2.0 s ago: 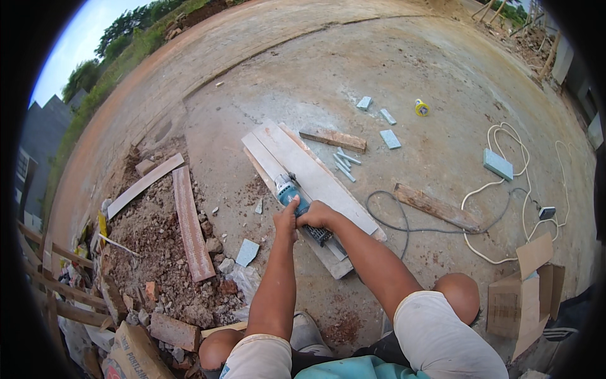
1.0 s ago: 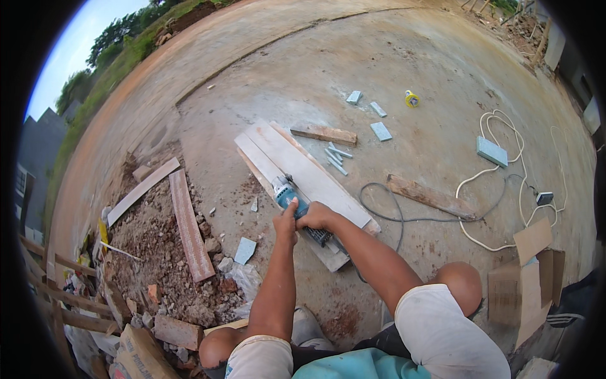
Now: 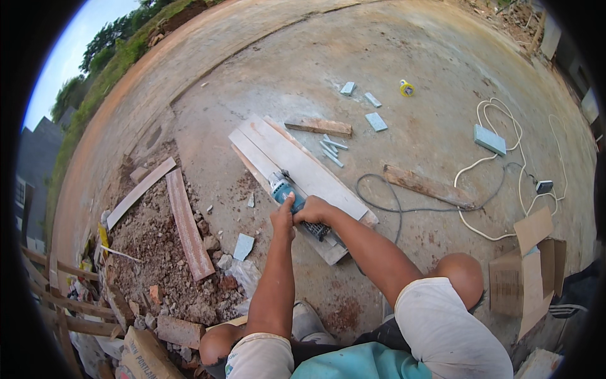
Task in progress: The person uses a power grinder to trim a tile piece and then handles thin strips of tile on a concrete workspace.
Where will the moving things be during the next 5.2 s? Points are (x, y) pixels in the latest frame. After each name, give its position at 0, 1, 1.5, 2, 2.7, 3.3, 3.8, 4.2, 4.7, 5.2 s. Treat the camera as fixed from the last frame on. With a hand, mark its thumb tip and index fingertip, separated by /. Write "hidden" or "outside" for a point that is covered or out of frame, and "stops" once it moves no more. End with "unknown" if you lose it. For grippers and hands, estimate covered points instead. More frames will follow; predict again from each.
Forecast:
teal angle grinder: (290, 197) (293, 202) (296, 204) (298, 205) (301, 209) (302, 210) (302, 209) (304, 211) stops
left hand: (291, 195)/(294, 201) (297, 199)/(297, 204) (299, 202)/(300, 207) (300, 204)/(302, 209) (304, 207)/(305, 212) (305, 208)/(306, 213) (306, 207)/(307, 213) (307, 210)/(308, 215) stops
right hand: (296, 224)/(308, 216) (302, 228)/(313, 221) (304, 231)/(315, 223) (306, 233)/(317, 225) (310, 238)/(321, 228) (311, 238)/(322, 229) (311, 236)/(321, 228) (313, 240)/(323, 230) (315, 244)/(327, 234) (316, 243)/(327, 234)

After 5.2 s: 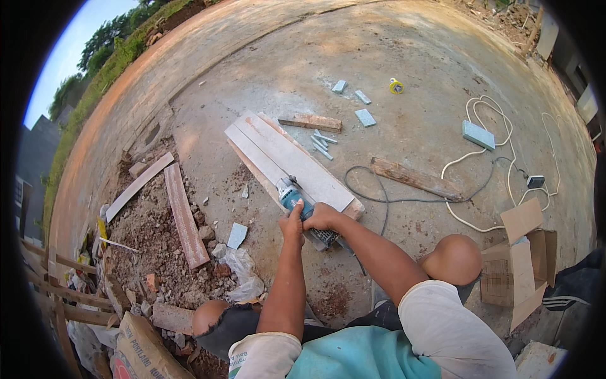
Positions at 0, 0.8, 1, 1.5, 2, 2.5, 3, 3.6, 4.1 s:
teal angle grinder: (296, 203) (300, 206) (300, 207) (300, 206) (303, 210) (304, 211) (305, 212) stops
left hand: (300, 201)/(301, 207) (303, 205)/(304, 209) (303, 205)/(304, 210) (304, 205)/(305, 210) (307, 209)/(307, 213) (308, 209)/(309, 214) (309, 211)/(310, 215) (311, 212)/(313, 219) (312, 213)/(314, 219)
right hand: (305, 230)/(316, 222) (308, 234)/(320, 226) (309, 234)/(320, 226) (309, 234)/(320, 227) (311, 238)/(323, 229) (312, 239)/(324, 229) (313, 240)/(325, 230) stops

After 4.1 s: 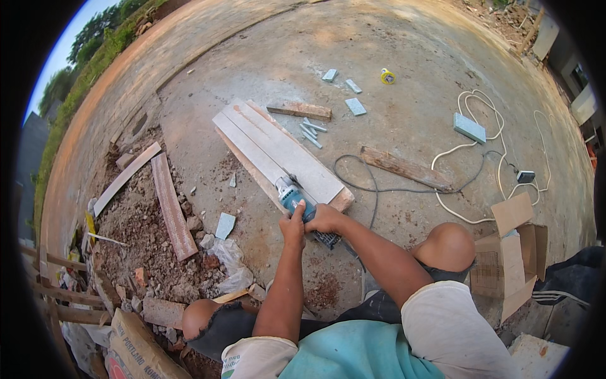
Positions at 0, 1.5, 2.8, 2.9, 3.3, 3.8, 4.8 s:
teal angle grinder: (297, 204) (301, 209) (307, 215) (307, 214) (322, 176) (342, 166) (338, 170)
left hand: (301, 202)/(303, 208) (305, 208)/(307, 213) (313, 214)/(312, 219) (313, 213)/(312, 217) (313, 201)/(303, 198) (325, 209)/(318, 202) (300, 187)/(281, 184)
right hand: (307, 232)/(316, 223) (311, 237)/(319, 229) (315, 245)/(323, 232) (314, 243)/(321, 230) (318, 205)/(325, 197) (334, 188)/(341, 184) (330, 193)/(337, 189)

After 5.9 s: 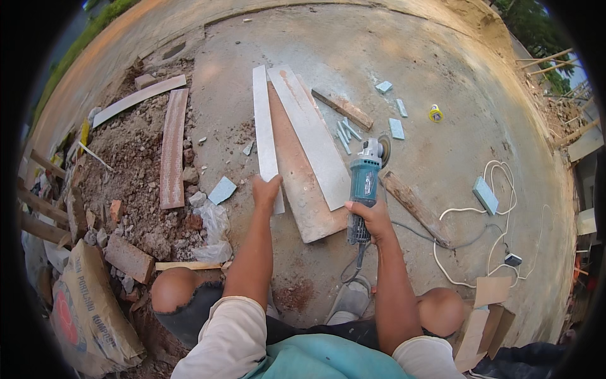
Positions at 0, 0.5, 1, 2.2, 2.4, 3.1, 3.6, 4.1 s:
teal angle grinder: (365, 186) (368, 184) (388, 189) (399, 185) (398, 183) (353, 198) (317, 199) (315, 196)
narrow cut tile strip: (265, 139) (252, 159) (276, 153) (272, 162) (276, 159) (279, 183) (283, 185) (285, 183)
left hand: (282, 176)/(272, 178) (271, 163)/(279, 175) (321, 150)/(324, 167) (253, 162)/(250, 152) (259, 159)/(254, 154) (276, 193)/(269, 190) (277, 195)/(272, 191) (277, 193)/(274, 192)
right hand: (350, 205)/(355, 199) (355, 202)/(359, 196) (375, 203)/(378, 199) (387, 200)/(384, 200) (388, 199)/(384, 199) (360, 215)/(337, 211) (330, 213)/(306, 212) (328, 206)/(306, 208)

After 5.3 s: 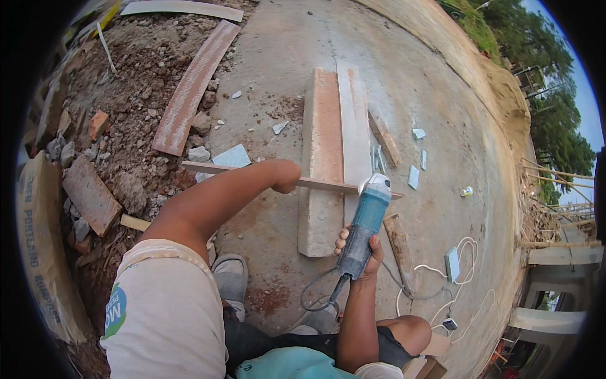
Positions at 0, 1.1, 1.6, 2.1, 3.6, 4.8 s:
teal angle grinder: (367, 221) (394, 225) (398, 227) (390, 225) (400, 227) (403, 229)
left hand: (292, 189)/(286, 184) (287, 190)/(282, 182) (280, 189)/(275, 182) stops
right hand: (378, 238)/(349, 225) (407, 238)/(378, 223) (410, 242)/(381, 226) (401, 241)/(374, 227) (411, 241)/(382, 226) (414, 243)/(386, 226)

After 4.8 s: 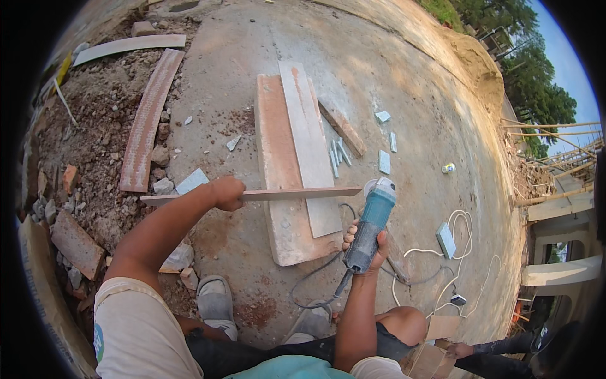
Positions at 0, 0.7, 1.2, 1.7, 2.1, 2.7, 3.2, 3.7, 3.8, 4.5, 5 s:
teal angle grinder: (373, 221) (314, 226) (305, 228) (312, 227) (335, 222) (359, 219) (378, 217) (337, 220) (329, 223) (313, 225) (323, 224)
narrow cut tile strip: (253, 195) (258, 199) (259, 199) (259, 199) (258, 199) (253, 199) (248, 200) (266, 196) stops
left hand: (241, 206)/(236, 198) (253, 210)/(245, 205) (251, 209)/(246, 206) (252, 209)/(245, 205) (252, 209)/(243, 205) (247, 211)/(238, 204) (239, 211)/(231, 204) (259, 207)/(252, 203) stops
right hand: (387, 234)/(355, 222) (331, 246)/(297, 236) (321, 246)/(289, 239) (325, 244)/(294, 237) (349, 237)/(317, 229) (374, 231)/(341, 222) (391, 230)/(361, 218) (356, 240)/(320, 229) (346, 242)/(311, 232) (328, 244)/(297, 237) (339, 242)/(307, 234)

